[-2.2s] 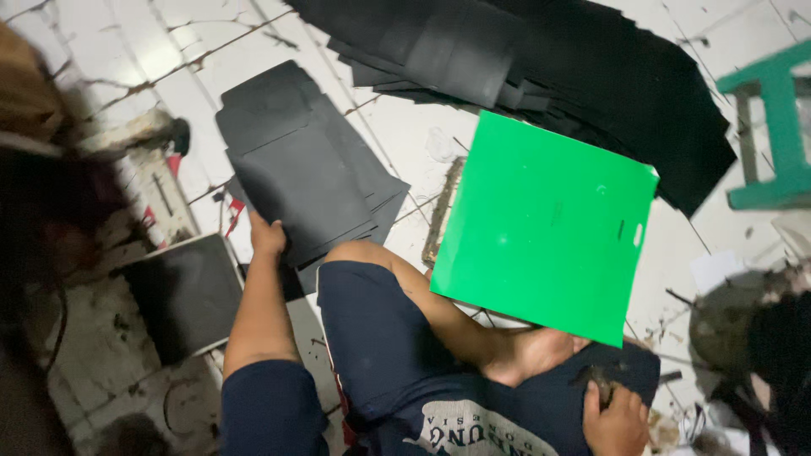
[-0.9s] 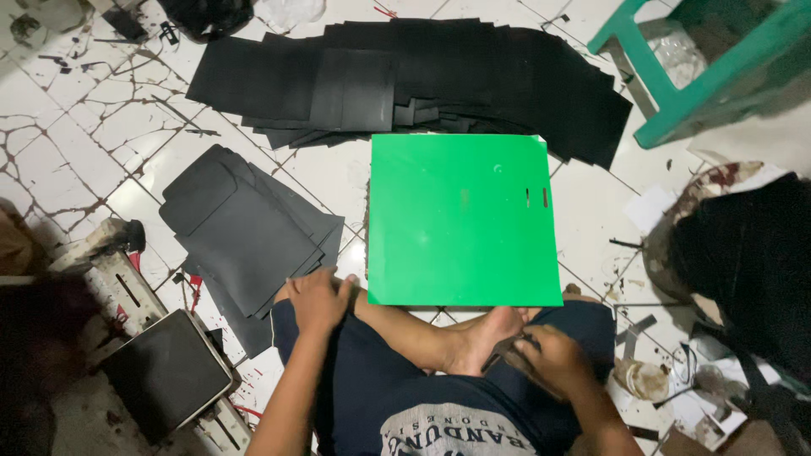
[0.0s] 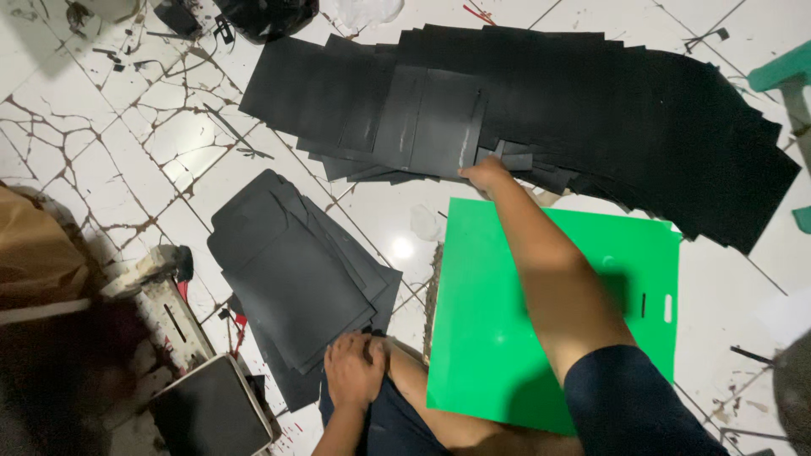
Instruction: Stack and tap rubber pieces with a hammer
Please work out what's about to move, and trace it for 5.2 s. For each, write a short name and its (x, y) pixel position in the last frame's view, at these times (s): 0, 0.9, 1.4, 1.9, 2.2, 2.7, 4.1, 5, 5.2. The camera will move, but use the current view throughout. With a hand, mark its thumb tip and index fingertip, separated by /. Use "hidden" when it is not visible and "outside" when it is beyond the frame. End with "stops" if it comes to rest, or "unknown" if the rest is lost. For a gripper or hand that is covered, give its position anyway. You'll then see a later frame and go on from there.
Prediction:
rectangular black rubber sheet: (431, 122) (594, 205) (618, 377) (540, 344) (540, 344) (540, 344) (563, 445) outside outside
green cutting board: (555, 317) (555, 317) (555, 317) (549, 316) (548, 315) (546, 320) (549, 335) stops
left hand: (381, 352)/(372, 344) (386, 365)/(376, 354) (390, 384)/(379, 369) (430, 398)/(413, 371) (435, 392)/(429, 366) (444, 378)/(421, 348) (472, 423)/(464, 389) (456, 451)/(449, 415) (421, 431)/(415, 411)
right hand: (453, 177)/(479, 177) (705, 213)/(714, 194) outside (663, 394)/(661, 385) (655, 412)/(654, 414) (651, 398)/(661, 387) (583, 436)/(602, 404) outside/(614, 441) outside

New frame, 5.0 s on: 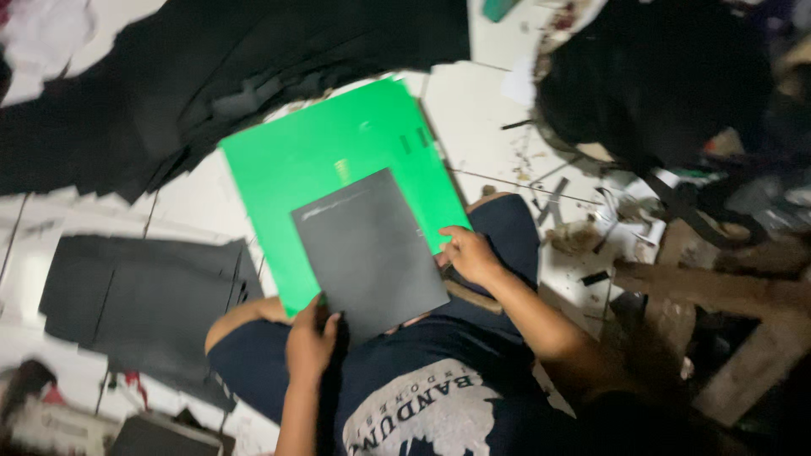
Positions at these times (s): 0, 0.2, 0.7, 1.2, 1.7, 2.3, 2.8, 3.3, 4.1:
rectangular black rubber sheet: (370, 256) (280, 329) stops
black rubber flap with embossed logo: hidden hidden (702, 108) (692, 101) (386, 233) (368, 275) (370, 280) (364, 298) (372, 297)
left hand: (337, 322)/(320, 303) (292, 325)/(278, 314) (267, 324)/(236, 325) (270, 331)/(237, 328) (367, 259)/(338, 222) (321, 269)/(310, 249) (352, 311)/(332, 291) (375, 295)/(366, 281) (367, 295)/(354, 280)
right hand: (445, 252)/(442, 236) (520, 196)/(516, 197) (672, 142)/(697, 151) (680, 143)/(711, 125) (459, 252)/(456, 224) (427, 277)/(420, 264) (424, 277)/(422, 276) (427, 288)/(431, 294) (432, 289)/(428, 290)

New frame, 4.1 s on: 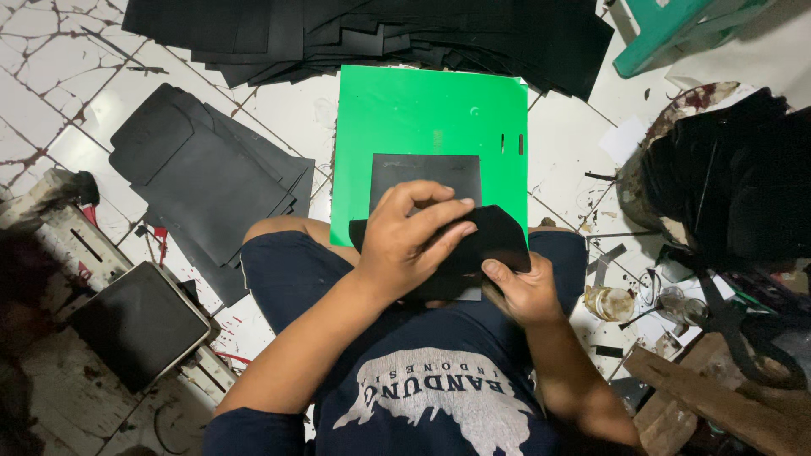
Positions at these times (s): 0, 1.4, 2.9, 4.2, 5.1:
black rubber flap with embossed logo: (450, 247) (476, 229) (459, 266) (429, 135) (430, 139)
left hand: (470, 232)/(471, 212) (403, 226)/(393, 201) (449, 276)/(449, 228) (387, 140)/(380, 129) (386, 146)/(373, 142)
right hand: (491, 272)/(488, 271) (535, 253)/(548, 218) (490, 265)/(501, 275) (472, 141)/(474, 138) (473, 146)/(475, 146)

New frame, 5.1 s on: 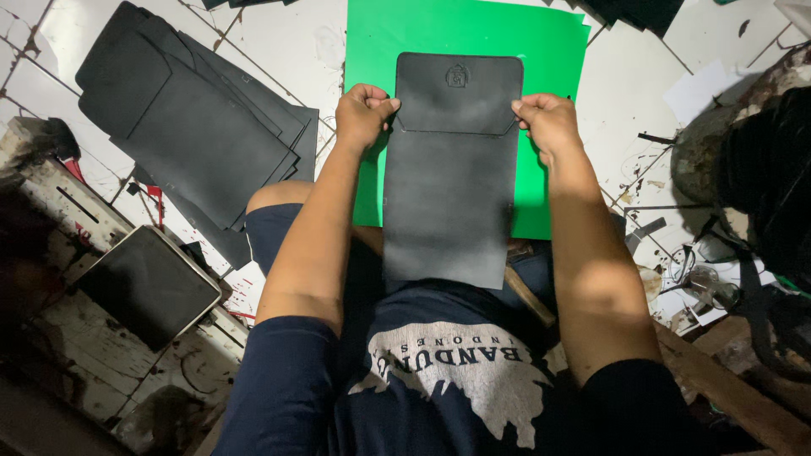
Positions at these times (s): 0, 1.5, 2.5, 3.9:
rectangular black rubber sheet: (449, 203) (449, 203) (453, 210) (423, 315)
black rubber flap with embossed logo: (459, 94) (458, 92) (522, 64) (525, 239)
left hand: (403, 103)/(387, 96) (404, 97)/(388, 97) (440, 141)/(419, 97) (455, 197)/(437, 149)
right hand: (513, 104)/(515, 103) (511, 104)/(516, 104) (570, 101)/(575, 87) (557, 236)/(576, 212)

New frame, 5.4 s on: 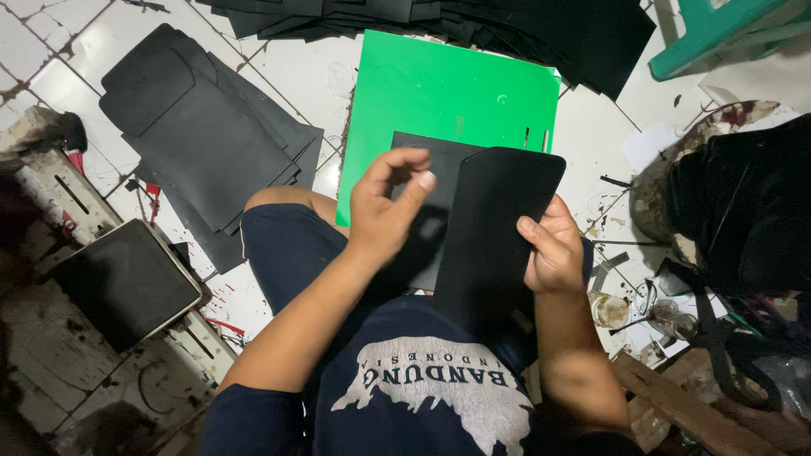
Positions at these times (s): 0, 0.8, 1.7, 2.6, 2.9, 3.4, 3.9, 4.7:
black rubber flap with embossed logo: (497, 231) (492, 239) (434, 199) (456, 125) stops
left hand: (433, 185)/(425, 160) (448, 186)/(443, 201) (369, 190)/(371, 179) (411, 128)/(402, 113) (409, 127)/(398, 116) stops
right hand: (522, 223)/(529, 195) (516, 235)/(528, 216) (479, 244)/(476, 233) (500, 142)/(504, 141) stops

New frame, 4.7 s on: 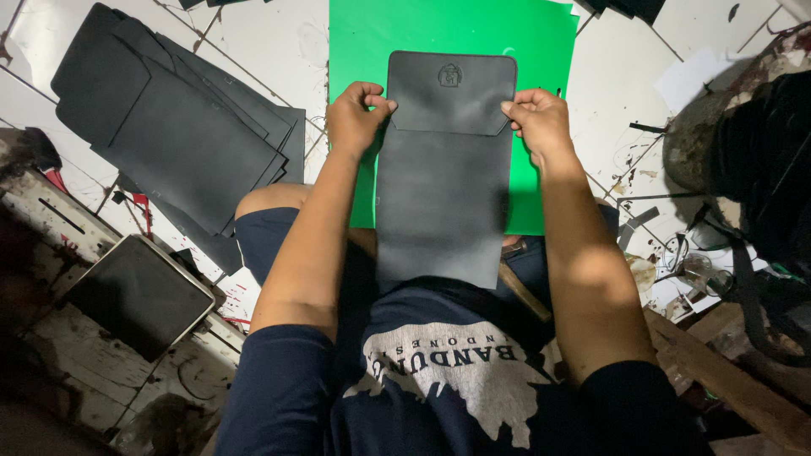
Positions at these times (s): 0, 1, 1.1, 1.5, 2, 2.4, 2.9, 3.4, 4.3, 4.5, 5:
hammer with wooden handle: (522, 290) (522, 290) (522, 290) (522, 290) (522, 290) (522, 290) (522, 290) (522, 290) (522, 290) (532, 289) (612, 256)
left hand: (395, 106)/(384, 95) (399, 125)/(385, 95) (399, 126)/(385, 96) (398, 124)/(386, 97) (479, 191)/(472, 136) (479, 193)/(473, 135) (479, 191)/(475, 139) (478, 191)/(465, 134) (435, 196)/(398, 139) (434, 194)/(394, 141) (425, 193)/(397, 141)
right hand: (502, 107)/(512, 105) (501, 108)/(511, 106) (501, 108)/(511, 105) (501, 106)/(510, 105) (499, 105)/(508, 104) (499, 104)/(508, 100) (537, 119)/(535, 106) (478, 159)/(479, 133) (492, 193)/(528, 163) (516, 258)/(529, 253) (587, 256)/(605, 239)

